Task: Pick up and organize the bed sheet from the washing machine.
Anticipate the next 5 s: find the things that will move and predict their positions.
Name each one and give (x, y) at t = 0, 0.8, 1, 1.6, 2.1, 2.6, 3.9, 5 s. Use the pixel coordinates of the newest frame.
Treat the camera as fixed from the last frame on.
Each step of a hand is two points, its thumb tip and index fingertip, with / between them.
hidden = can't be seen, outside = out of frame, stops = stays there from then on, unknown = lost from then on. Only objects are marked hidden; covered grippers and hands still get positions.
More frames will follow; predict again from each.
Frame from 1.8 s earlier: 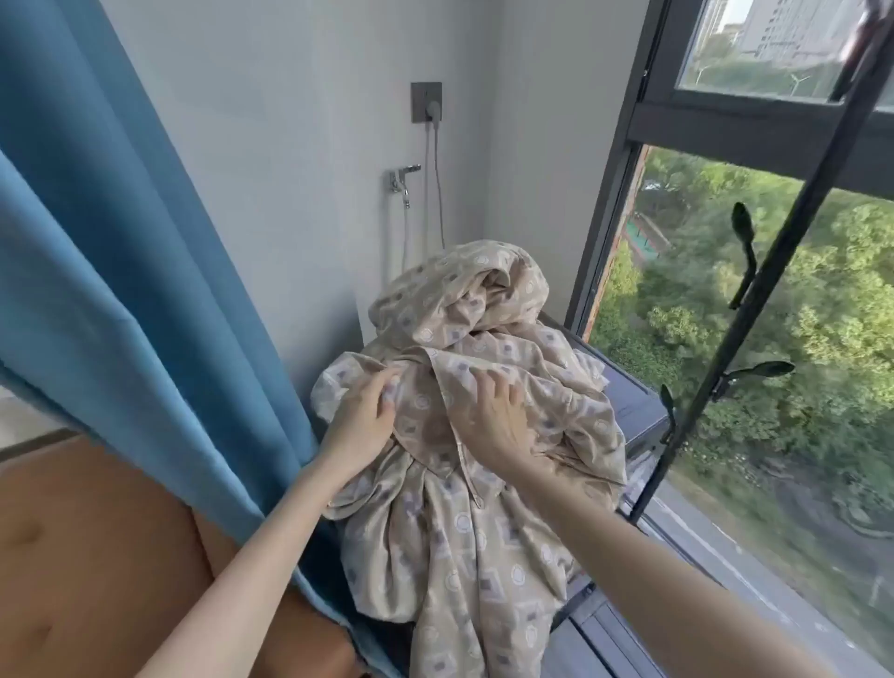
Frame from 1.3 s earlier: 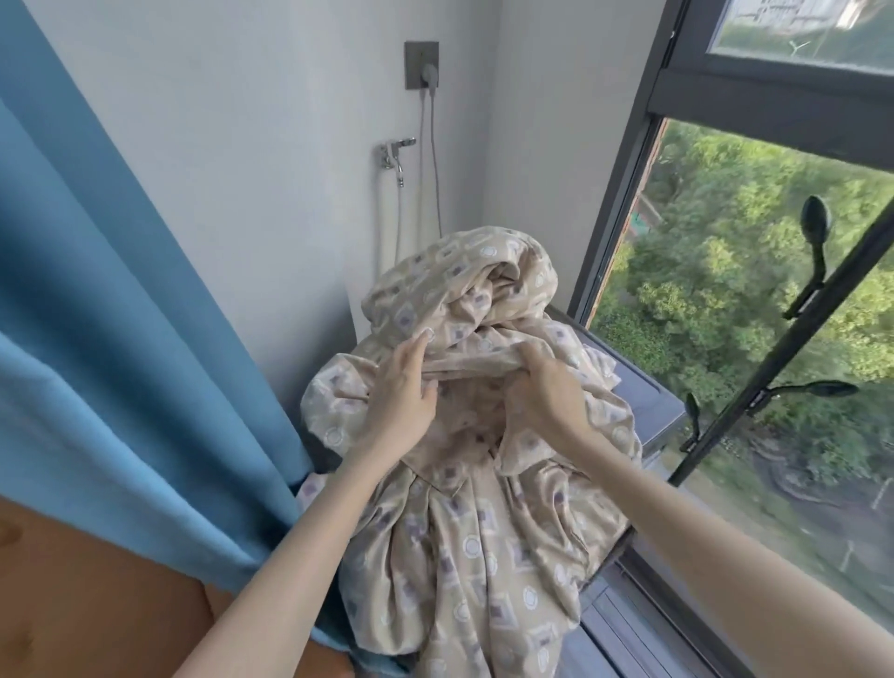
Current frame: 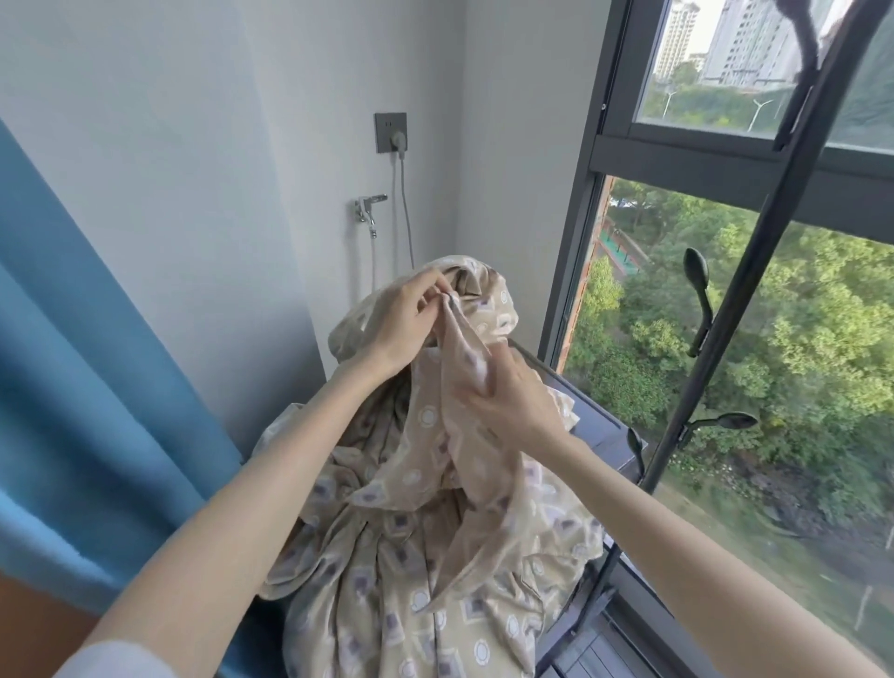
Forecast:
beige patterned bed sheet: (430, 475) (449, 464) (452, 466) (466, 495) (491, 497) (497, 511) outside (508, 586)
left hand: (437, 296)/(448, 297) (477, 393)/(463, 358) (462, 366)/(472, 357) (481, 296)/(498, 297) (529, 267)/(545, 272) (563, 289)/(553, 305) (770, 406)/(746, 393) (497, 344)/(514, 350)
right hand: (466, 385)/(483, 372) (630, 353)/(609, 327) (646, 354)/(630, 324) (501, 403)/(517, 351) (522, 349)/(538, 329) (671, 298)/(664, 294) (727, 486)/(741, 462) (771, 509)/(796, 450)

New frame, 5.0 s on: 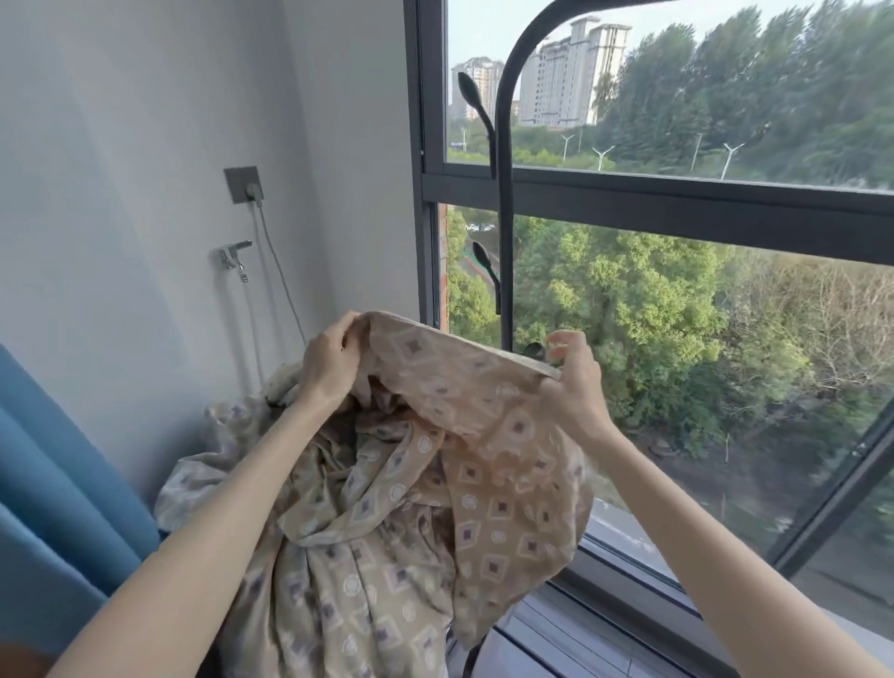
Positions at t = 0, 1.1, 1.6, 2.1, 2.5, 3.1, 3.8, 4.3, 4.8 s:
beige patterned bed sheet: (398, 489) (390, 489) (389, 485) (378, 486) (370, 485) (371, 500) (388, 489) (389, 473) (366, 479)
left hand: (357, 324)/(372, 327) (400, 402)/(381, 386) (344, 257)/(355, 281) (365, 340)/(346, 321) (310, 370)/(314, 370) (410, 389)/(388, 380) (356, 303)/(351, 304) (404, 240)/(391, 252) (393, 263)/(385, 266)
right hand: (541, 384)/(546, 347) (545, 319)/(536, 292) (505, 370)/(496, 313) (492, 298)/(487, 306) (498, 308)/(482, 299) (512, 313)/(487, 291) (485, 347)/(502, 315) (461, 332)/(475, 300) (389, 350)/(408, 347)

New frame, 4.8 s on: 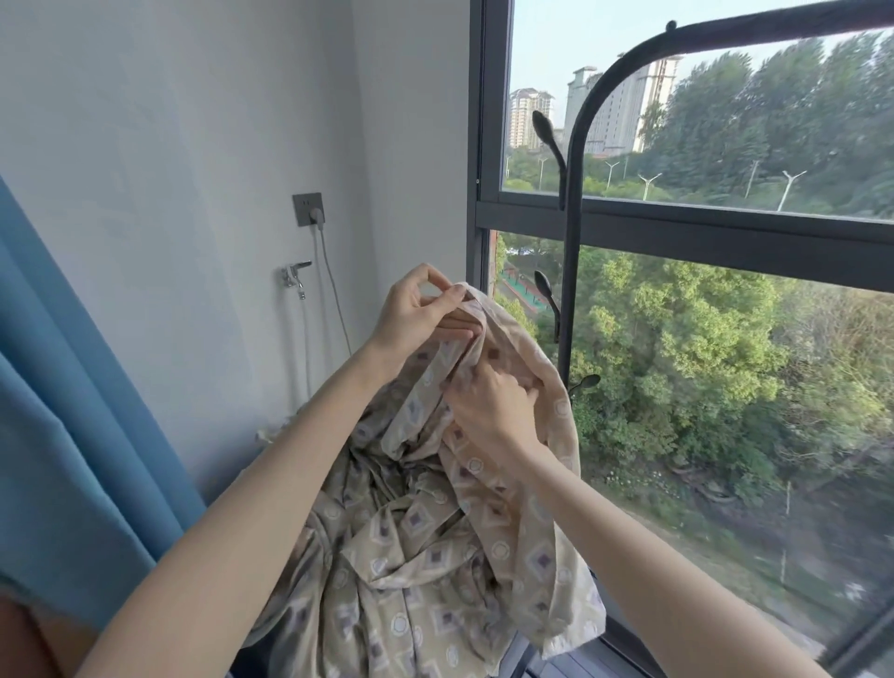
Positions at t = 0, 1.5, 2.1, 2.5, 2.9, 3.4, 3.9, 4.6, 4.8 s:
beige patterned bed sheet: (426, 503) (425, 505) (419, 519) (416, 502) (410, 530) (410, 531) (408, 554) (403, 544) (414, 543)
left hand: (464, 292)/(456, 294) (434, 369)/(461, 326) (370, 331)/(387, 313) (306, 356)/(321, 344) (438, 443)/(456, 376) (395, 393)/(420, 365) (445, 478)/(430, 469) (432, 429)/(438, 440) (444, 434)/(457, 433)
right hand: (451, 375)/(468, 373) (470, 346)/(468, 363) (520, 442)/(520, 438) (559, 330)/(551, 327) (496, 402)/(485, 405) (515, 479)/(539, 491) (509, 386)/(495, 382) (485, 397)/(479, 381) (511, 433)/(515, 429)

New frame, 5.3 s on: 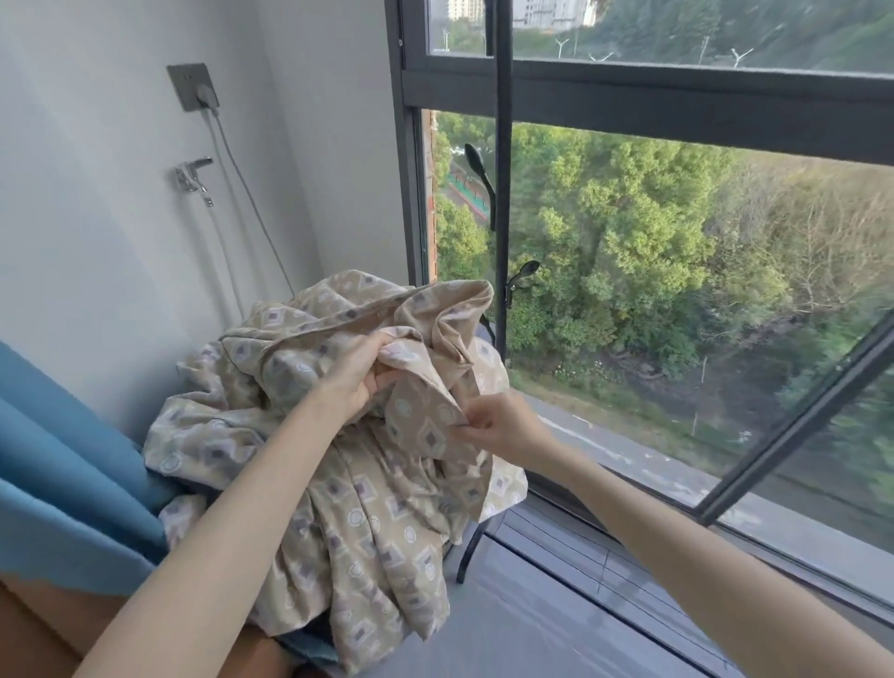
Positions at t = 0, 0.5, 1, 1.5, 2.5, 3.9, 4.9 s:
beige patterned bed sheet: (356, 447) (355, 458) (346, 422) (348, 418) (360, 449) (355, 440) (339, 433)
left hand: (398, 339)/(410, 335) (423, 387)/(423, 380) (426, 396)/(424, 386) (426, 396)/(425, 381) (424, 332)/(398, 338) (447, 337)/(403, 357) (405, 283)/(405, 306)
right hand: (451, 430)/(462, 436) (469, 434)/(470, 446) (502, 434)/(503, 437) (501, 433)/(497, 440) (423, 223)/(423, 229) (412, 167)/(414, 201) (426, 349)/(439, 370)

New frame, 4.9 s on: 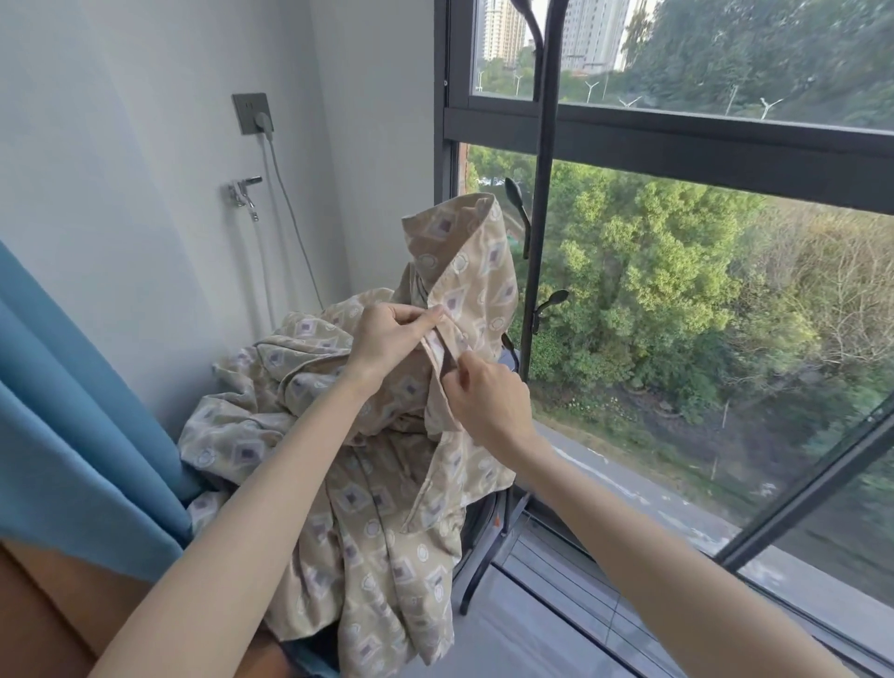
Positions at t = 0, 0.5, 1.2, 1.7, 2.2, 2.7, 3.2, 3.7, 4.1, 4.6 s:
beige patterned bed sheet: (370, 440) (371, 429) (380, 435) (391, 434) (393, 428) (422, 393) (433, 407) (435, 406) (427, 402) (437, 397)
left hand: (443, 302)/(441, 324) (460, 335)/(444, 346) (447, 328)/(416, 363) (472, 316)/(470, 344) (525, 384)/(536, 356) (471, 293)/(481, 284) (524, 273)/(526, 268) (538, 298)/(540, 291) (511, 312)/(505, 287) (495, 271)/(501, 261)
right hand: (458, 367)/(469, 388) (485, 247)/(475, 272) (495, 308)/(491, 313) (508, 384)/(505, 376) (602, 363)/(581, 362) (723, 291)/(698, 293) (676, 364)/(677, 351) (615, 335)/(602, 331) (585, 296)/(583, 273) (592, 302)/(582, 298)

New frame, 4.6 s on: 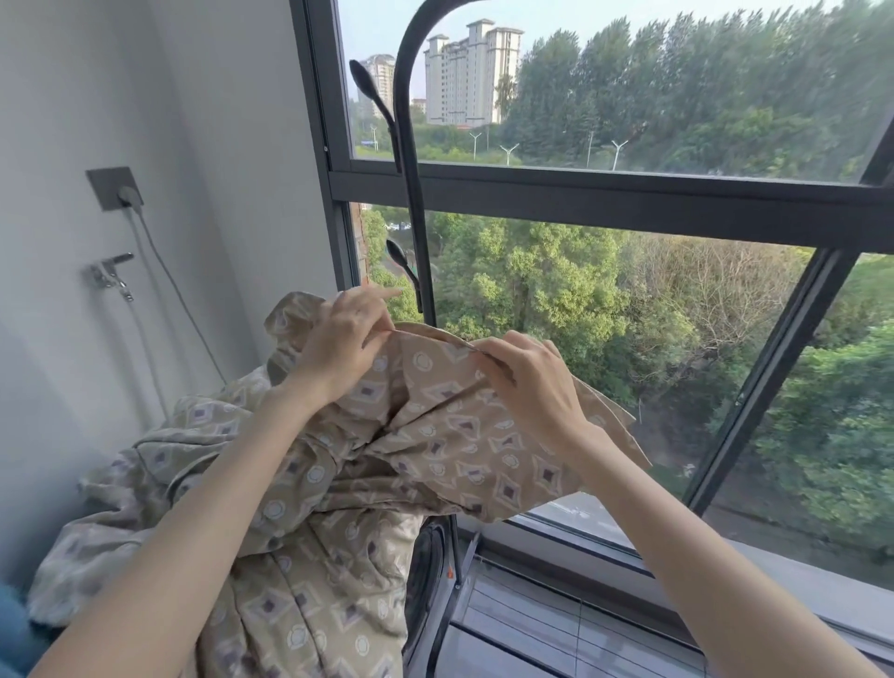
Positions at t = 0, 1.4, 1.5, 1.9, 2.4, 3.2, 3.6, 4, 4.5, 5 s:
beige patterned bed sheet: (342, 475) (352, 481) (349, 475) (341, 473) (341, 482) (308, 504) (319, 512) (326, 497) (342, 511) (341, 522)
left hand: (386, 333)/(390, 323) (427, 353)/(425, 340) (409, 359)/(401, 339) (377, 327)/(383, 315) (411, 299)/(409, 305) (395, 371)/(379, 352) (410, 371)/(389, 357) (322, 269)/(321, 275) (456, 391)/(431, 359) (391, 372)/(392, 365)
right hand: (479, 352)/(471, 349) (507, 324)/(504, 336) (517, 308)/(505, 310) (546, 295)/(531, 304) (482, 350)/(486, 311) (488, 305)/(477, 322) (494, 296)/(483, 319) (493, 320)/(482, 327) (500, 320)/(487, 332) (495, 309)/(486, 328)

